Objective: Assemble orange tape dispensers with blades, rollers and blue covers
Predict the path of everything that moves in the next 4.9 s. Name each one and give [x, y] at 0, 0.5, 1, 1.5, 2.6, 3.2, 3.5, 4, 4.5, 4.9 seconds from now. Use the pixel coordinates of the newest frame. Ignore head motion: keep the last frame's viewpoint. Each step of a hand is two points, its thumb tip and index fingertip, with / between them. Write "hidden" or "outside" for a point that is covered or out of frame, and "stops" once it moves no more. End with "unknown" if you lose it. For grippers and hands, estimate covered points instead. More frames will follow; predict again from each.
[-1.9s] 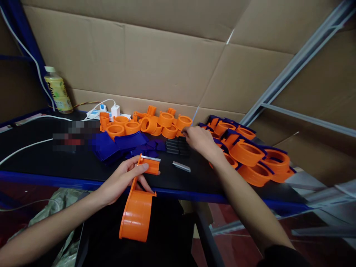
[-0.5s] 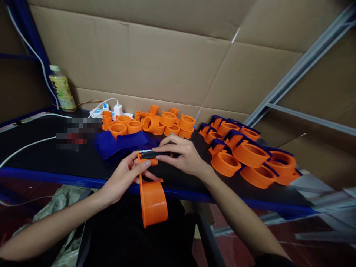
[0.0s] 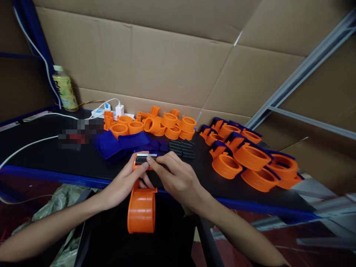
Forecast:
orange tape dispenser body: [142, 199] [129, 203] [132, 199] [131, 200] [135, 195] [132, 200] [130, 203] [136, 205] [140, 206] [151, 208]
small blue end cap: hidden hidden hidden hidden [157, 144] [147, 161] [148, 163] [149, 167] [150, 171] [157, 170]
left hand: [149, 162]/[150, 157] [139, 156]/[144, 165] [137, 152]/[144, 161] [138, 154]/[143, 161] [136, 150]/[144, 159] [140, 153]/[141, 160] [146, 168]/[144, 161] [146, 167]/[143, 165] [148, 171]/[146, 163] [139, 169]/[152, 153]
right hand: [158, 168]/[145, 160] [139, 134]/[133, 130] [138, 127]/[138, 127] [142, 128]/[141, 128] [158, 150]/[155, 140] [150, 169]/[149, 154] [150, 173]/[151, 158] [155, 174]/[149, 162] [157, 176]/[150, 162] [168, 173]/[161, 159]

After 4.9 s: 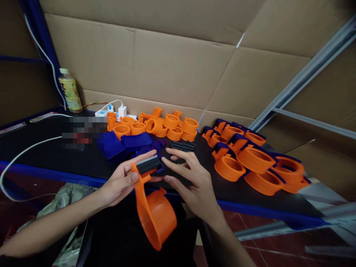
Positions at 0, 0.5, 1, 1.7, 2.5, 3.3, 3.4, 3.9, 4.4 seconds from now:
orange tape dispenser body: [152, 208] [150, 189] [137, 199] [146, 195] [154, 184] [155, 187] stops
blue dispenser cover: [137, 141] [137, 141] [137, 141] [134, 137] [146, 160] [147, 165] stops
left hand: [141, 169]/[154, 153] [130, 163]/[148, 148] [128, 150]/[155, 161] [134, 151]/[152, 159] [133, 156]/[138, 152] [146, 173]/[138, 155] [146, 173]/[138, 155] [145, 173]/[137, 154] [145, 173]/[136, 156]
right hand: [170, 173]/[163, 160] [160, 185]/[154, 181] [159, 133]/[160, 136] [137, 128]/[136, 129] [165, 169]/[159, 165] [169, 175]/[161, 175] [169, 176]/[162, 174] stops

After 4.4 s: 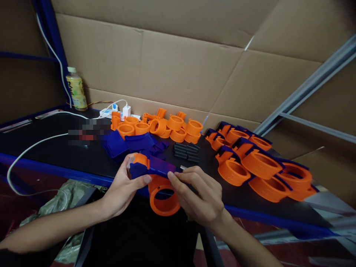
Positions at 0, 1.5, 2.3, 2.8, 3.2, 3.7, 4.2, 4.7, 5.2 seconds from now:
orange tape dispenser body: [160, 189] [152, 190] [216, 129] [208, 141] stops
orange tape dispenser body: [194, 127] [194, 127] [194, 127] [194, 127] [196, 124] [166, 174] [142, 197] [145, 201] [145, 200]
blue dispenser cover: [154, 168] [155, 180] [210, 122] [211, 132] stops
serrated metal blade: hidden hidden hidden hidden hidden hidden [189, 171] [205, 177] [160, 162]
left hand: [150, 174]/[141, 157] [143, 182]/[140, 157] [157, 178]/[166, 169] [159, 180]/[167, 180] [161, 183]/[169, 182] [147, 162]/[152, 145] [150, 162]/[155, 155] [157, 166]/[159, 158] [161, 171]/[161, 162]
right hand: [175, 179]/[170, 176] [165, 199]/[164, 172] [211, 120]/[221, 125] [201, 125]/[207, 129] [190, 130]/[191, 120] [177, 188]/[171, 157] [198, 182]/[190, 170] [213, 181]/[207, 177] [167, 168]/[162, 166]

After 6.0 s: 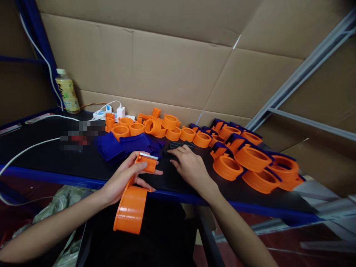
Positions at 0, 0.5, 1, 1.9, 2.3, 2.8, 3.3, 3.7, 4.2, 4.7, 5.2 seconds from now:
orange tape dispenser body: [132, 198] [138, 195] [143, 195] [131, 195] [130, 192] [129, 196] [131, 197] [129, 200] [131, 202] [138, 204] [148, 193]
black roller: hidden [169, 154] [147, 160] [139, 156] [135, 152] [139, 156] [138, 156] [143, 158] [140, 160] [146, 161] hidden
small blue end cap: hidden hidden hidden hidden hidden [160, 166] [150, 159] [149, 162] [149, 164] [156, 167] hidden
serrated metal blade: [149, 156] [147, 154] [145, 153] [135, 150] [130, 148] [136, 151] [136, 151] [141, 153] [141, 155] [146, 155] [139, 155]
left hand: [149, 163]/[148, 158] [149, 162]/[148, 158] [151, 165]/[150, 155] [137, 154]/[145, 156] [133, 149]/[147, 161] [141, 153]/[149, 164] [142, 154]/[144, 161] [143, 157]/[147, 165] [147, 167]/[146, 163] [139, 162]/[151, 149] [133, 161]/[148, 148]
right hand: [175, 158]/[171, 152] [173, 156]/[171, 153] [158, 163]/[151, 157] [156, 180]/[137, 172] [164, 164]/[157, 159] [164, 170]/[155, 161] [147, 170]/[149, 152] [149, 173]/[150, 156] [154, 173]/[150, 158] [168, 172]/[162, 160] [157, 193]/[155, 191]

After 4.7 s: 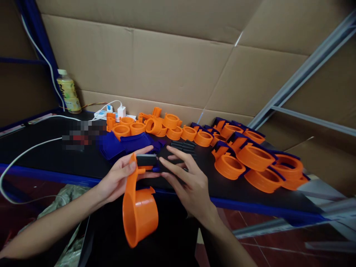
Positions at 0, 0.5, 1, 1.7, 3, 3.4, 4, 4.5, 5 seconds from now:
orange tape dispenser body: [138, 203] [148, 193] [122, 204] [138, 196] [141, 181] [136, 186] [140, 210] [147, 217] [144, 224]
blue dispenser cover: [135, 140] [135, 140] [133, 142] [117, 123] [141, 160] [151, 199] [155, 213] [160, 215] [161, 218]
serrated metal blade: [146, 154] [139, 155] [131, 155] [131, 153] hidden [122, 180] [124, 210] [132, 224] [131, 225]
left hand: [139, 161]/[151, 148] [132, 160]/[148, 147] [107, 162]/[145, 167] [124, 159]/[147, 159] [132, 156]/[133, 143] [136, 213]/[142, 165] outside/[149, 186] [148, 240]/[151, 188] outside/[157, 196]
right hand: [168, 171]/[162, 159] [157, 192]/[155, 190] [142, 144]/[146, 156] [133, 125]/[134, 130] [171, 178]/[168, 178] [156, 191]/[156, 177] [160, 198]/[161, 187] [166, 203]/[163, 186] [163, 210]/[166, 199]

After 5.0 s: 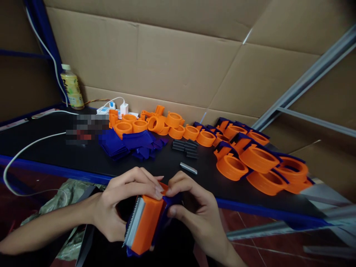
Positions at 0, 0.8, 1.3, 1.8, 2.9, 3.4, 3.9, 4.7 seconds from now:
orange tape dispenser body: [146, 221] [148, 182] [194, 141] [211, 125] [216, 126] stops
orange tape dispenser body: [174, 119] [174, 119] [174, 119] [174, 119] [133, 166] [132, 181] [134, 186] [142, 195]
blue dispenser cover: [165, 215] [149, 170] [190, 131] [204, 118] [208, 116] stops
serrated metal blade: [133, 221] [125, 155] hidden hidden hidden hidden hidden hidden
serrated metal blade: hidden hidden hidden hidden hidden [187, 167] [191, 170] [158, 156]
left hand: outside/[161, 194] [142, 172]/[141, 148] [152, 167]/[160, 156] [158, 176]/[166, 173] [130, 143]/[143, 139] [138, 147]/[150, 159] [145, 150]/[149, 159] [156, 165]/[156, 164]
right hand: [166, 208]/[169, 196] [161, 199]/[159, 177] unknown

